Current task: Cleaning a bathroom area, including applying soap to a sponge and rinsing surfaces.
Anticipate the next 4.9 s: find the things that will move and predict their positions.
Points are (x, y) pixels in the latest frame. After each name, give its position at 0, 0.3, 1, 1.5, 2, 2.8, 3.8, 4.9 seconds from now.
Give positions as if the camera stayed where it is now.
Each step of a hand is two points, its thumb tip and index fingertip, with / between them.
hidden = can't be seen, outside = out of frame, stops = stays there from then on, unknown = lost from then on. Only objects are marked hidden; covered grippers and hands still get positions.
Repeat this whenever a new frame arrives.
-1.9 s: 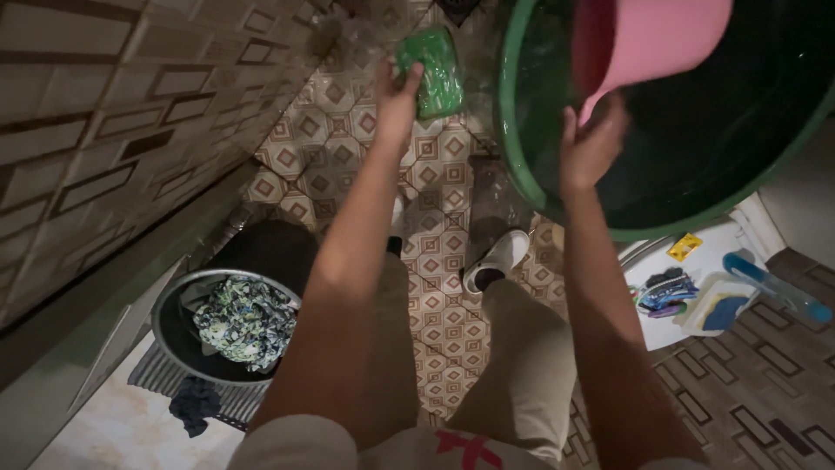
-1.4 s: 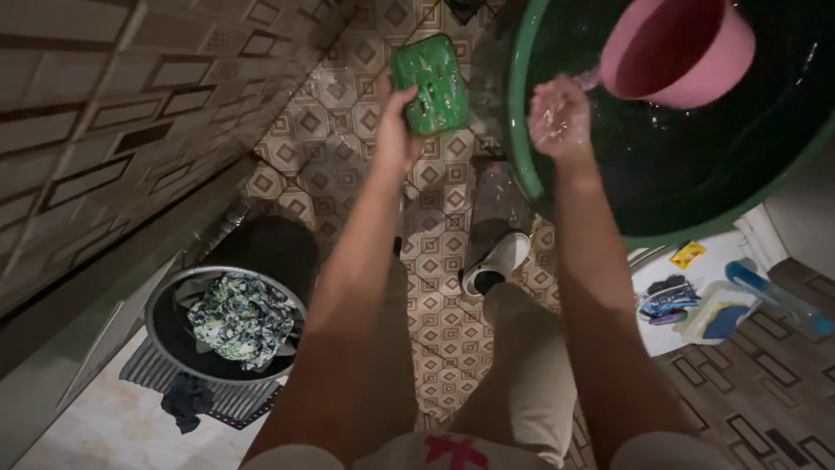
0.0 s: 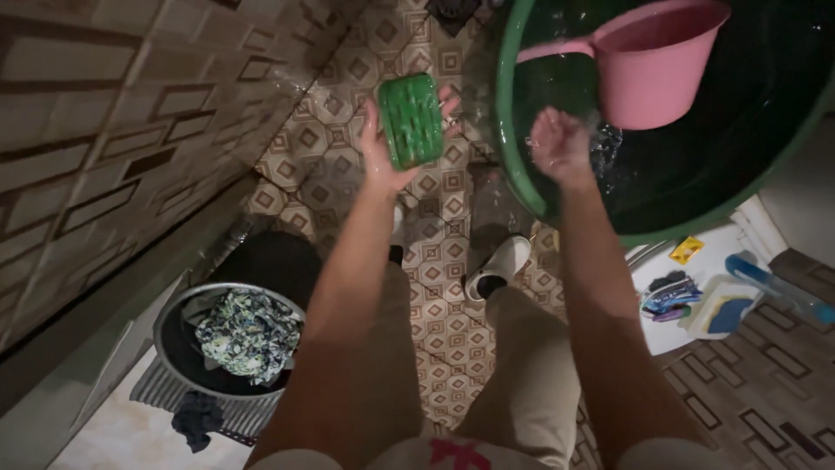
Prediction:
green slotted soap dish: (411, 120) (414, 103) (410, 124) (430, 102) (431, 100) (410, 112) (404, 179) (395, 127)
left hand: (363, 99)/(427, 78) (384, 86)/(437, 71) (375, 100)/(429, 81) (438, 110)/(430, 90) (449, 110)/(396, 62) (354, 85)/(395, 71) (378, 104)/(422, 83) (337, 111)/(425, 109)
right hand: (558, 114)/(555, 119) (439, 111)/(429, 82) (512, 126)/(511, 102) (534, 90)/(509, 96) (577, 126)/(564, 127) (574, 95)/(555, 100) (387, 106)/(399, 64) (573, 105)/(552, 111)

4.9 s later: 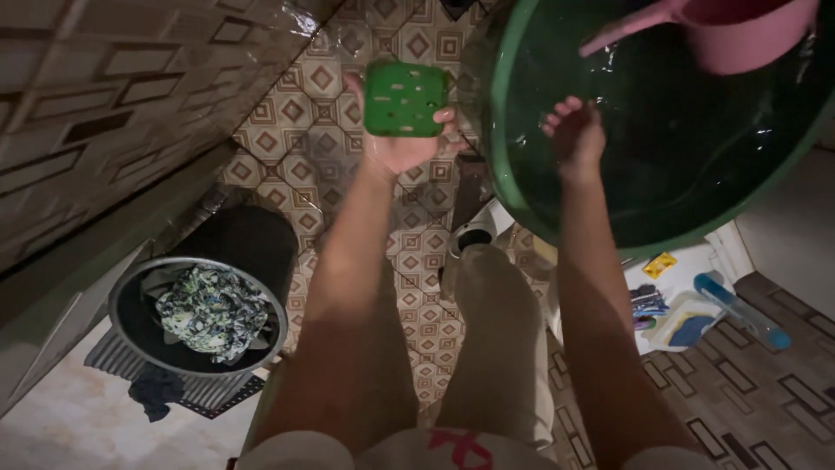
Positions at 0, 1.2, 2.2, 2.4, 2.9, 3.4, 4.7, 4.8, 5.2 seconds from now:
green slotted soap dish: (406, 101) (445, 59) (408, 119) (465, 165) (600, 290) (675, 312) (681, 305) (686, 304) (633, 250)
yellow and blue sponge: (688, 329) (688, 329) (688, 329) (688, 329) (688, 329) (691, 317) (750, 360) (757, 370) (681, 280)
left hand: (344, 76)/(440, 84) (416, 61)/(441, 102) (415, 135)/(420, 116) (459, 174)/(470, 158) (614, 291)/(612, 289) (693, 312)/(688, 310) (698, 298)/(695, 301) (701, 296)/(700, 300) (642, 234)/(660, 241)
right hand: (590, 97)/(567, 100) (452, 99)/(475, 29) (540, 140)/(551, 116) (646, 227)/(657, 216) (662, 332)/(672, 329) (676, 318)/(718, 315) (745, 367)/(802, 373) (746, 371)/(817, 390) (672, 292)/(743, 287)

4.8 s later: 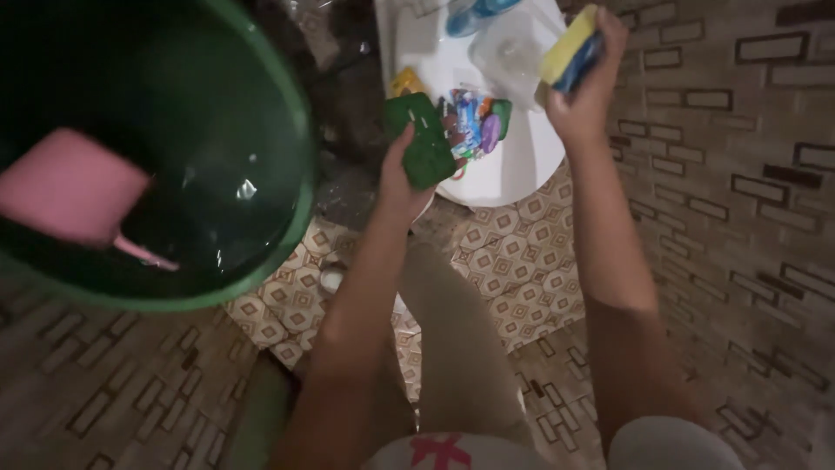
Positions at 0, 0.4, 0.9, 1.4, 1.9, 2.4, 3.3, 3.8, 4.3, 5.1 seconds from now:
green slotted soap dish: (420, 138) (319, 193) (194, 340) (91, 356) (144, 368) (121, 361) (115, 365) (111, 346) (89, 346) (91, 386)
yellow and blue sponge: (573, 52) (326, 189) (149, 325) (124, 364) (105, 338) (80, 340) (72, 339) (113, 326) (100, 362) (50, 348)
left hand: (406, 128)/(432, 112) (296, 186)/(325, 159) (148, 339)/(156, 302) (83, 379)/(90, 340) (85, 378)/(93, 335) (94, 368)/(112, 327) (112, 372)/(133, 346) (126, 356)/(140, 317) (85, 373)/(103, 325) (63, 388)/(67, 361)
right hand: (555, 78)/(591, 18) (307, 224)/(301, 172) (148, 351)/(90, 344) (103, 376)/(65, 378) (83, 369)/(58, 365) (60, 378)/(23, 381) (53, 380)/(24, 384) (23, 338)/(5, 309) (61, 414)/(22, 388) (50, 390)/(31, 399)

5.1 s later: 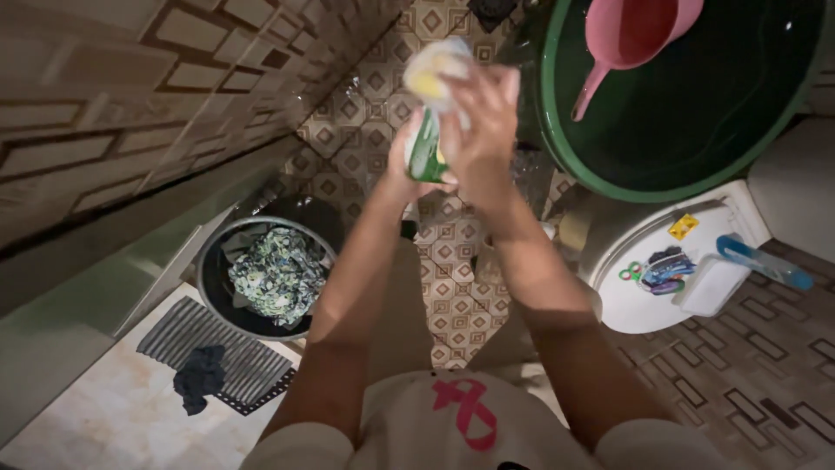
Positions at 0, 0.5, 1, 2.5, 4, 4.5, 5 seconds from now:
green slotted soap dish: (425, 144) (451, 130) (458, 130) (450, 136) (450, 107) (464, 141) (461, 136)
yellow and blue sponge: (437, 78) (419, 175) (419, 171) (493, 120) (491, 97) (517, 98) (508, 152)
left hand: (410, 114)/(454, 117) (414, 122)/(464, 118) (427, 150)/(460, 134) (432, 160)/(475, 145) (456, 115)/(466, 107) (475, 159)/(478, 148) (472, 162)/(474, 149)
right hand: (437, 123)/(424, 109) (433, 191)/(420, 191) (438, 176)/(434, 172) (494, 142)/(495, 130) (498, 136)/(504, 114) (520, 134)/(525, 113) (512, 175)/(518, 155)

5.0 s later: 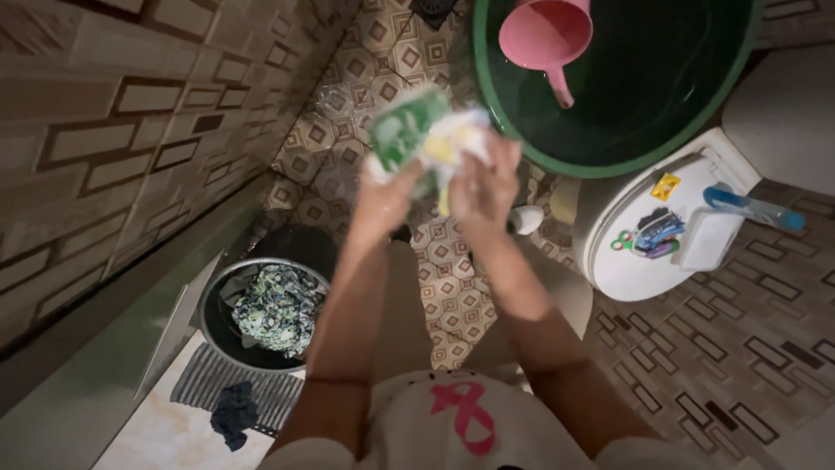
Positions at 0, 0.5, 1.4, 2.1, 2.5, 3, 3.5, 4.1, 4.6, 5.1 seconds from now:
green slotted soap dish: (407, 137) (409, 140) (356, 114) (364, 119) (353, 118) (423, 125) (412, 121) (399, 166) (392, 171) (398, 160)
yellow and blue sponge: (453, 146) (461, 131) (410, 154) (427, 127) (400, 160) (444, 132) (408, 148) (412, 138) (401, 134) (437, 130)
left hand: (423, 162)/(423, 148) (426, 168)/(426, 137) (313, 117)/(354, 72) (308, 118)/(337, 72) (311, 123)/(334, 74) (406, 100)/(385, 57) (390, 133)/(401, 77) (389, 145)/(418, 92) (375, 149)/(396, 92) (391, 155)/(392, 96)
right hand: (463, 167)/(462, 148) (464, 158)/(469, 136) (435, 165)/(439, 144) (437, 147)/(433, 135) (426, 169)/(416, 152) (445, 133)/(444, 101) (415, 153)/(421, 140) (410, 168)/(407, 152) (402, 157)/(404, 142) (426, 140)/(434, 125)

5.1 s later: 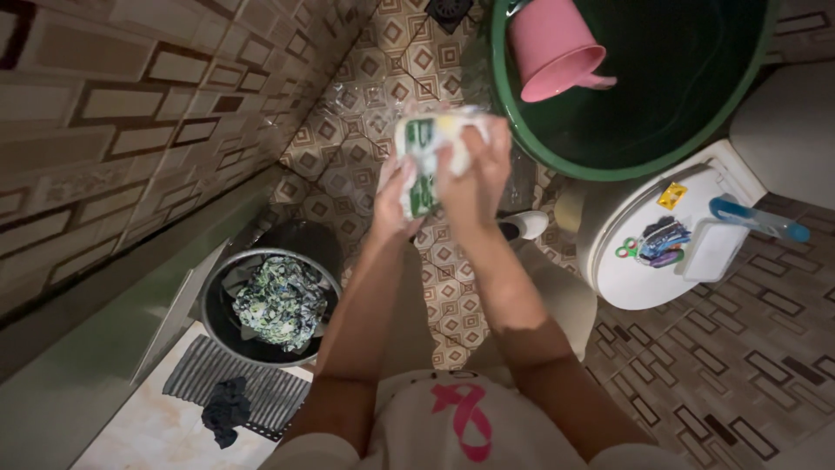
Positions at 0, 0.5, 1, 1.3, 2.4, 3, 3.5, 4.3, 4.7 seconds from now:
green slotted soap dish: (417, 163) (410, 145) (417, 147) (405, 148) (395, 202) (469, 197) (511, 214) (498, 196) (410, 163)
yellow and blue sponge: (457, 136) (427, 146) (442, 142) (418, 136) (410, 208) (623, 257) (701, 270) (710, 247) (710, 247)
left hand: (412, 158)/(414, 102) (410, 154)/(428, 124) (405, 150)/(421, 125) (391, 140)/(418, 104) (383, 171)/(413, 173) (462, 161)/(473, 168) (517, 175)/(534, 180) (500, 186)/(490, 154) (397, 128)/(417, 135)
right hand: (446, 145)/(454, 131) (441, 141)/(456, 122) (439, 139)/(445, 119) (417, 140)/(427, 114) (409, 207)/(417, 187) (640, 273)/(639, 264) (704, 280)/(731, 286) (675, 229)/(703, 223) (568, 104)/(597, 67)

